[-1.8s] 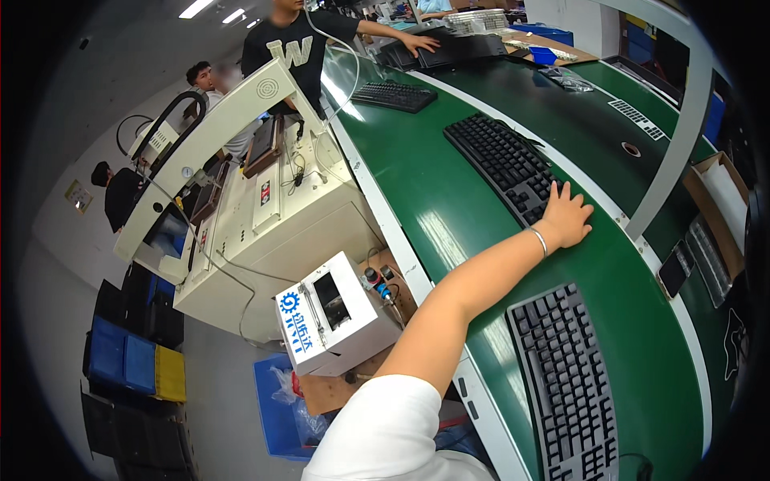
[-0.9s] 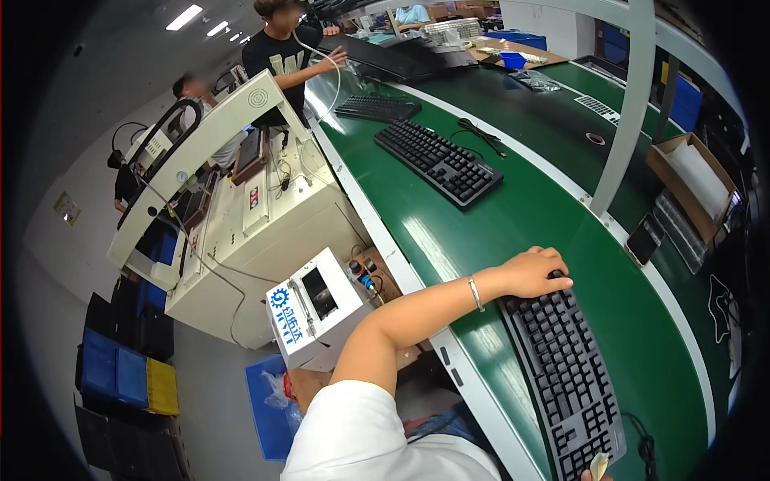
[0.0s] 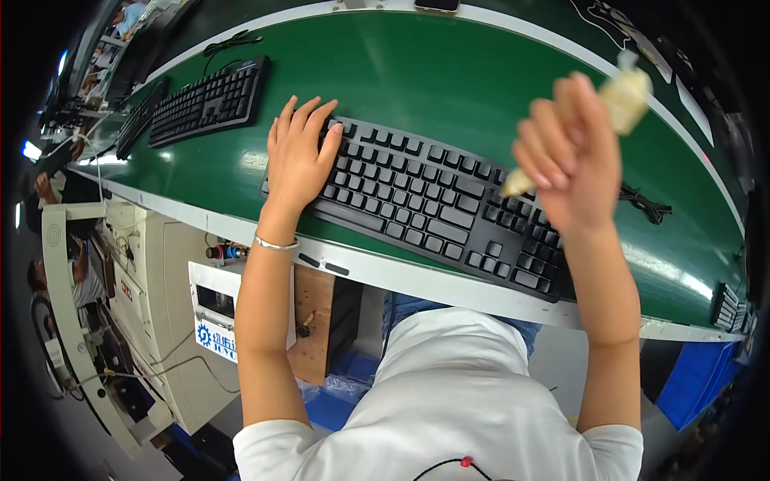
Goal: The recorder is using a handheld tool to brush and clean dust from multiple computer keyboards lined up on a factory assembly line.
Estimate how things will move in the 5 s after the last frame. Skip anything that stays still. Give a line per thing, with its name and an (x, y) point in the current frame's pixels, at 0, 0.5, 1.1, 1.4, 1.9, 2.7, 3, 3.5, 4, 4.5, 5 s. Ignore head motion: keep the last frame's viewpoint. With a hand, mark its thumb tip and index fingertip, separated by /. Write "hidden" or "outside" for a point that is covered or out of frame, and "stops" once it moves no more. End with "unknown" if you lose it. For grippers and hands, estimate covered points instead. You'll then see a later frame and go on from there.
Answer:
cream tape-wrapped pointed tool: (577, 132) (521, 132) (536, 137) (561, 160) (607, 223) (599, 275) (600, 266) (594, 269) (605, 260) (509, 151) (394, 88)
black wired keyboard: (423, 204) (436, 211) (456, 221) (466, 221) (464, 233) (485, 250) (486, 250) (483, 252) (602, 207) stops
black wired keyboard: (207, 103) (207, 103) (207, 103) (207, 103) (207, 103) (207, 103) (207, 103) (207, 103) (207, 103) (261, 120) (266, 116)
black wired keyboard: (141, 118) (141, 118) (141, 118) (141, 118) (141, 118) (141, 118) (141, 118) (141, 118) (141, 118) (141, 118) (132, 153)
left hand: (338, 130)/(328, 110) (356, 139)/(346, 119) (387, 147)/(377, 123) (400, 149)/(390, 125) (377, 154)/(375, 125) (394, 157)/(392, 125) (401, 162)/(399, 130) (403, 163)/(401, 128) (447, 187)/(448, 144) (205, 112)/(198, 97) (180, 99)/(171, 85)
right hand: (576, 83)/(584, 141) (490, 97)/(512, 143) (513, 105)/(536, 153) (545, 123)/(558, 168) (639, 184)/(612, 231) (645, 261)/(615, 283) (644, 256)/(612, 280) (630, 241)/(592, 266) (635, 230)/(619, 264) (493, 166)/(478, 163) (382, 102)/(382, 94)

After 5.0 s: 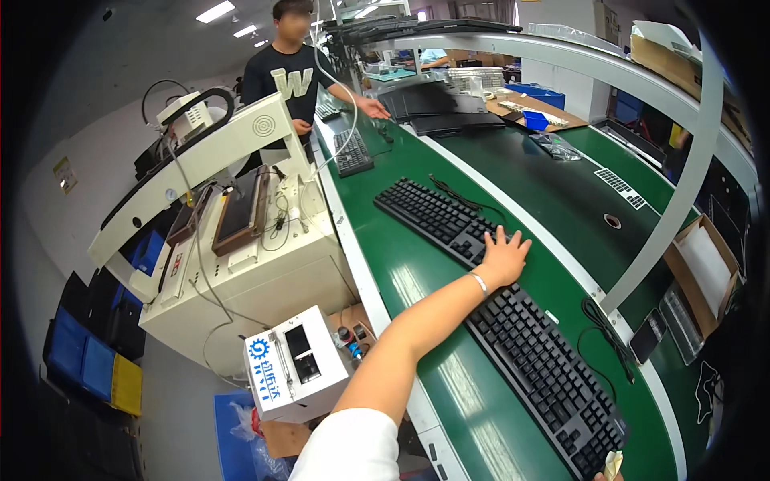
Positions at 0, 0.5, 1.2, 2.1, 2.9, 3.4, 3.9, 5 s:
cream tape-wrapped pointed tool: (612, 465) (607, 471) outside outside outside outside outside (614, 460)
black wired keyboard: (541, 367) (550, 387) (534, 429) (522, 439) (524, 412) (536, 442) (540, 453) (533, 472)
black wired keyboard: (439, 220) (417, 213) (427, 233) (427, 236) (410, 228) (421, 252) stops
left hand: (519, 262)/(524, 238) (501, 252)/(498, 232) (530, 342)/(519, 336) (516, 284)/(515, 264) (465, 271)/(465, 246) (552, 369)/(556, 353) (553, 410)/(557, 400) (534, 404)/(542, 394)
right hand: (603, 468)/(605, 458) (600, 459)/(597, 460) outside outside outside outside outside (628, 440)/(608, 465)

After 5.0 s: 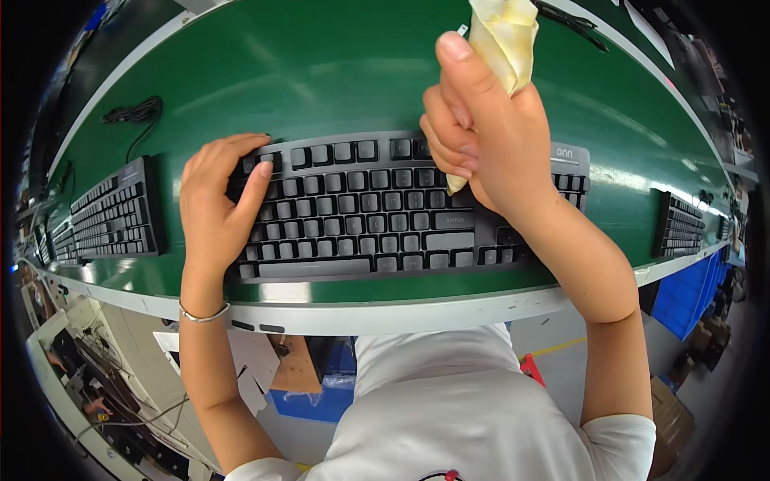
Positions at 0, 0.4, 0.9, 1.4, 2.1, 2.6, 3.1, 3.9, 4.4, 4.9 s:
cream tape-wrapped pointed tool: (485, 90) (502, 102) (496, 91) (614, 156) (541, 212) (548, 215) (519, 194) (558, 173) (141, 133) (101, 129)
black wired keyboard: (403, 207) (405, 209) (423, 206) (432, 207) (411, 195) (405, 186) (404, 173) (290, 128) stops
black wired keyboard: (114, 216) (114, 216) (114, 216) (114, 216) (114, 216) (114, 216) (114, 216) (134, 192) (142, 197) (130, 194)
left hand: (269, 166)/(266, 146) (269, 164)/(266, 146) (273, 164)/(274, 147) (282, 169)/(283, 146) (268, 171)/(271, 145) (269, 176)/(274, 144) (269, 182)/(279, 155) (109, 167)/(104, 156) (114, 172)/(119, 167) (104, 223)/(86, 201)
right hand: (459, 37)/(484, 106) (477, 28)/(500, 103) (459, 44)/(475, 98) (618, 101)/(603, 143) (578, 184)/(556, 236) (573, 175)/(555, 229) (522, 152)/(509, 207) (589, 138)/(581, 189) (139, 97)/(144, 132) (97, 124)/(103, 139)

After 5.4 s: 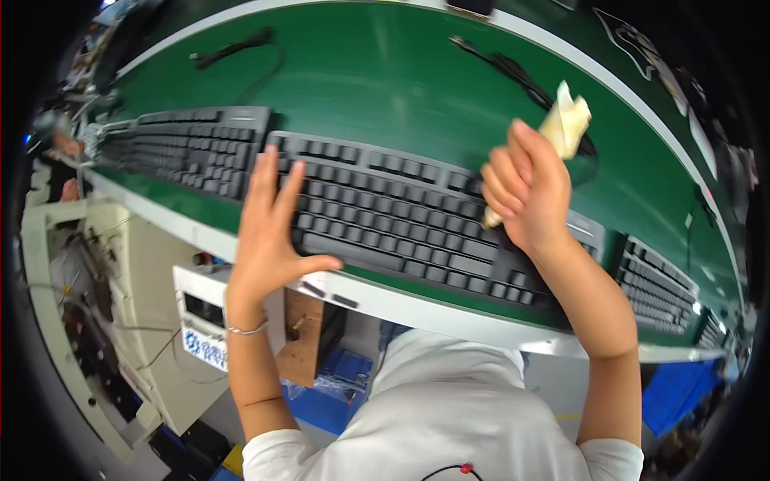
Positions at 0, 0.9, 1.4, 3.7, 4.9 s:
cream tape-wrapped pointed tool: (538, 159) hidden hidden hidden (623, 277)
black wired keyboard: (427, 222) (427, 222) (427, 222) (504, 236) (521, 236)
black wired keyboard: (199, 147) (182, 153) (182, 148) (237, 139) (237, 139)
left hand: (352, 263)/(307, 162) (297, 175)/(282, 135) (290, 166)/(284, 127) (410, 211)/(420, 146) (424, 211)/(435, 147)
right hand: (518, 126)/(533, 176) (606, 317)/(615, 308) (589, 252)/(597, 241) unknown

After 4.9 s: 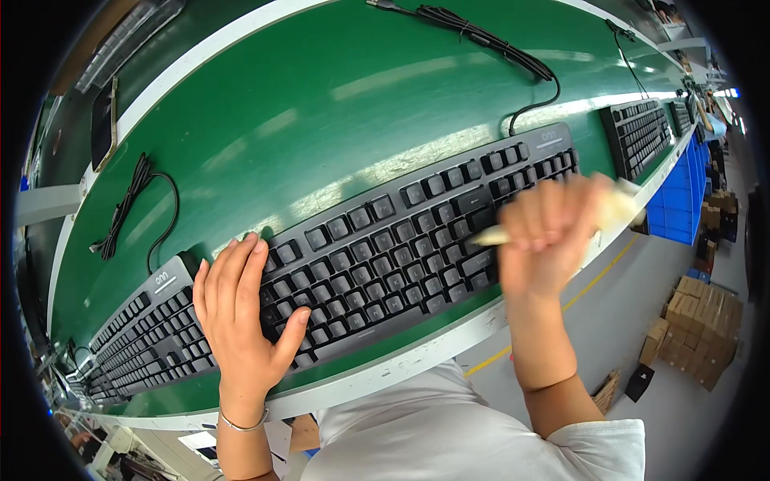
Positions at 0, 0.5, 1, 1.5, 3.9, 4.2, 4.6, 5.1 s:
cream tape-wrapped pointed tool: (556, 221) (529, 209) (515, 190) (490, 146) hidden hidden hidden (308, 319)
black wired keyboard: (415, 247) (392, 246) (386, 238) (378, 217) hidden hidden hidden (337, 280)
black wired keyboard: (150, 337) (150, 337) (150, 337) (150, 337) (145, 336) (155, 315) (146, 335) (155, 329)
left hand: (308, 307)/(268, 246) (299, 300)/(263, 242) (299, 288)/(267, 227) (300, 273)/(270, 210) (304, 324)/(261, 261) (321, 300)/(301, 205) (308, 331)/(283, 264) (268, 334)/(264, 311)
right hand: (598, 177)/(560, 220) (572, 163)/(539, 209) (541, 142)/(512, 193) (497, 94)/(501, 159) unknown

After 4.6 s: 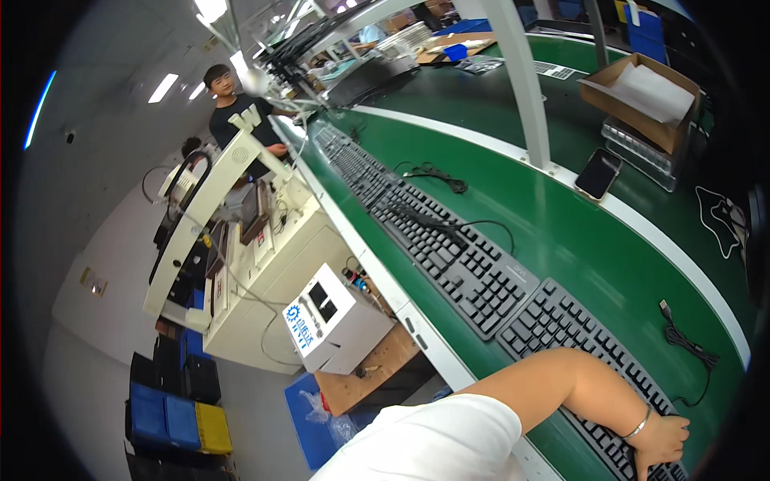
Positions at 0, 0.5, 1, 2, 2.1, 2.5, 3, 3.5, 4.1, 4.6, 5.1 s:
cream tape-wrapped pointed tool: hidden outside (609, 441) (646, 382) (646, 378) (640, 374) (631, 444) (627, 450) (624, 446) (629, 425) (637, 448)
black wired keyboard: (590, 367) (582, 366) (573, 364) (573, 400) (573, 400) (575, 397) (582, 399) (583, 394) (585, 388) (566, 366) (566, 366)
left hand: outside/(671, 458) (629, 473)/(640, 462) (603, 397)/(623, 385) (533, 342)/(550, 316) (534, 343)/(550, 316) (538, 345)/(552, 317) (541, 347)/(556, 319) unknown

